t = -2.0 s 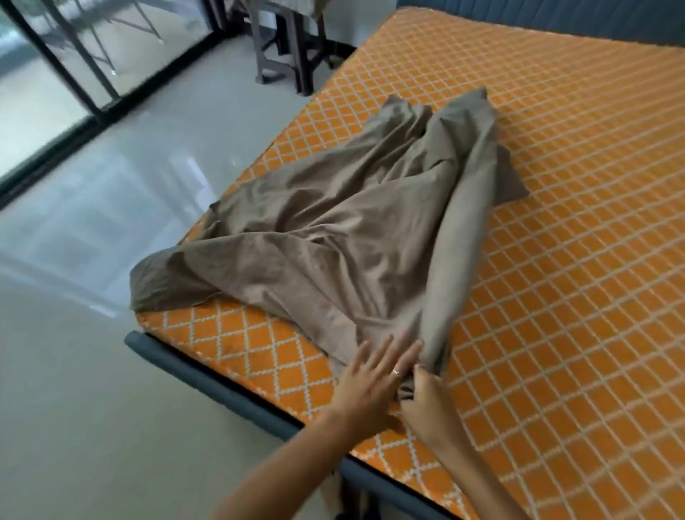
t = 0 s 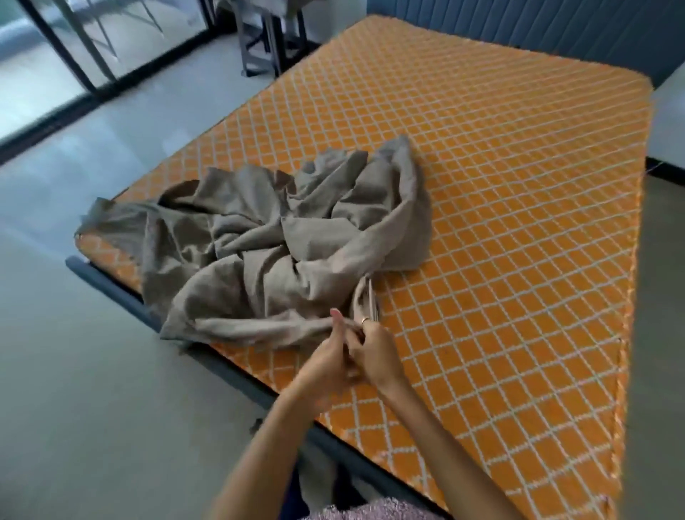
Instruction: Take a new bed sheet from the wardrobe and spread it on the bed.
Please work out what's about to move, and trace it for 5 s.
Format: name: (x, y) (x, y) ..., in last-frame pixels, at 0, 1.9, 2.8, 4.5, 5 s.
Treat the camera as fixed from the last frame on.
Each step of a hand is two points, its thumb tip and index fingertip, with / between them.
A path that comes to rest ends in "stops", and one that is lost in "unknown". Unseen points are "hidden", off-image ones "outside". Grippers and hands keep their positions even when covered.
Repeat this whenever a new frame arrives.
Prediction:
taupe bed sheet: (284, 247) (316, 227) (334, 231) (616, 343) outside
left hand: (338, 305)/(371, 330) (329, 337)/(332, 346) (228, 207)/(239, 198) (507, 457)/(470, 405) unknown
right hand: (342, 324)/(344, 337) (366, 257)/(370, 266) (449, 216)/(443, 215) outside unknown

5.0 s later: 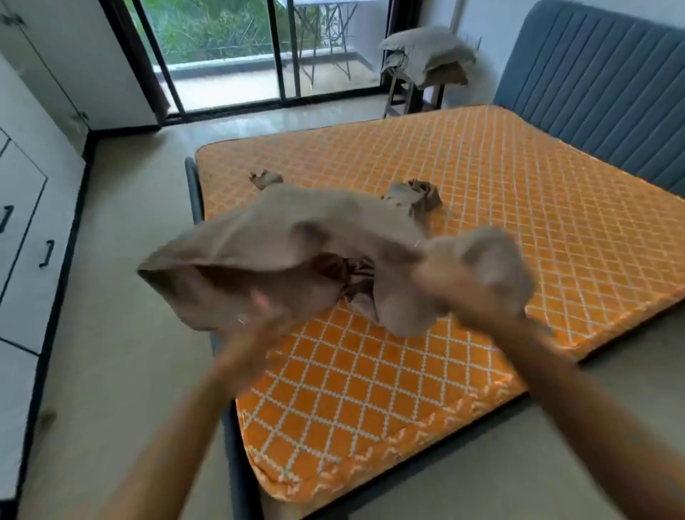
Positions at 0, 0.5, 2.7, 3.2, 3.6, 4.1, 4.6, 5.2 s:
taupe bed sheet: (331, 274) (356, 331) (437, 283) (469, 216) (476, 190) (423, 229) (411, 237) (461, 173)

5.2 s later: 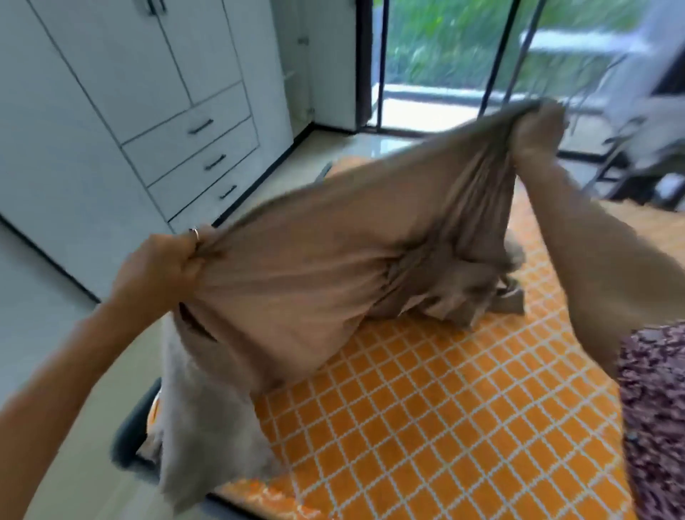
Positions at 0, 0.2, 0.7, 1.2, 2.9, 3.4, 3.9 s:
taupe bed sheet: (353, 268) (366, 226) (390, 368) (421, 409) hidden (655, 437) outside
left hand: (210, 249)/(230, 240) (175, 202)/(180, 183) (306, 392)/(280, 271) outside/(453, 496) unknown
right hand: (541, 110)/(540, 109) outside (500, 318)/(481, 318) (483, 512)/(481, 489) unknown

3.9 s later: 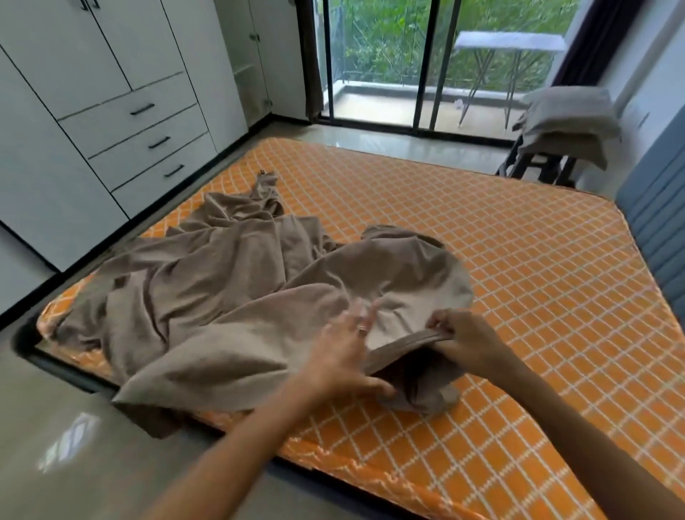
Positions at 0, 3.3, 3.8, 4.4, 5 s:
taupe bed sheet: (268, 306) hidden (426, 368) (450, 377) (377, 328)

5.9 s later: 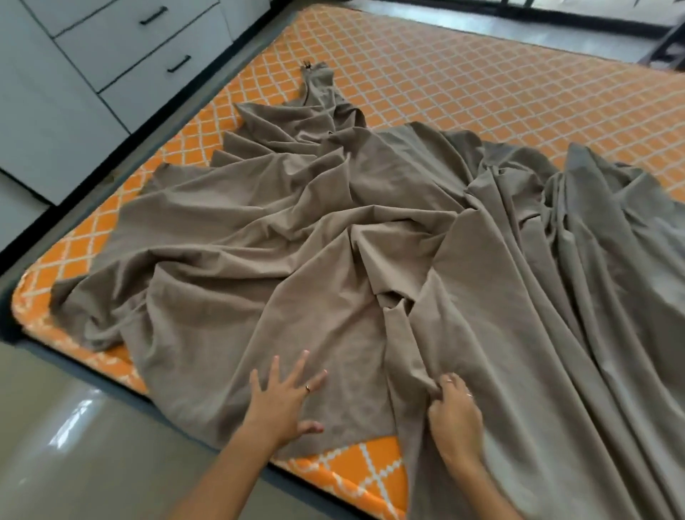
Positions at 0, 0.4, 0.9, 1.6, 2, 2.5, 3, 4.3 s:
taupe bed sheet: (380, 273) (384, 286) (319, 328) (273, 244) (234, 230) (76, 212) (106, 207) (262, 177)
left hand: (322, 422)/(325, 364) (290, 368)/(302, 374) (78, 392)/(105, 372) (161, 268)/(172, 237) (102, 251)/(129, 245) outside outside (249, 74)/(246, 68)
right hand: (441, 397)/(439, 378) (643, 476)/(638, 466) outside/(413, 519) (181, 258)/(201, 252) (188, 246)/(197, 238) (23, 206)/(50, 208) (88, 180)/(89, 198) (182, 89)/(167, 94)

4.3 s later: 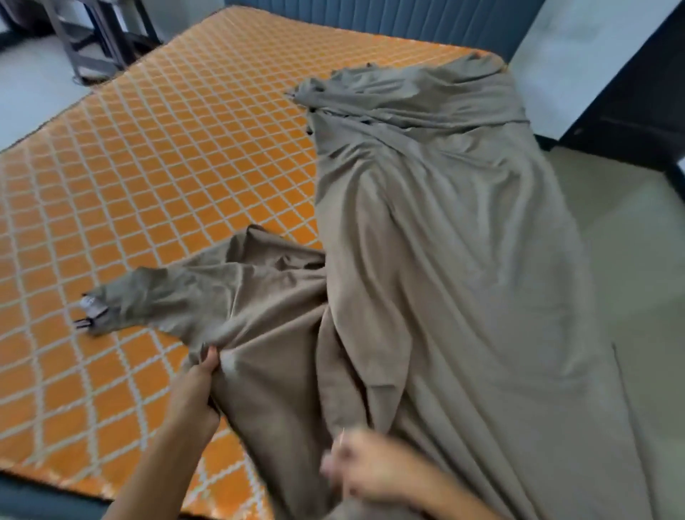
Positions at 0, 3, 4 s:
taupe bed sheet: (417, 279) (70, 169) outside
left hand: (216, 348)/(220, 344) outside outside
right hand: (312, 437)/(341, 455) outside/(49, 306) outside

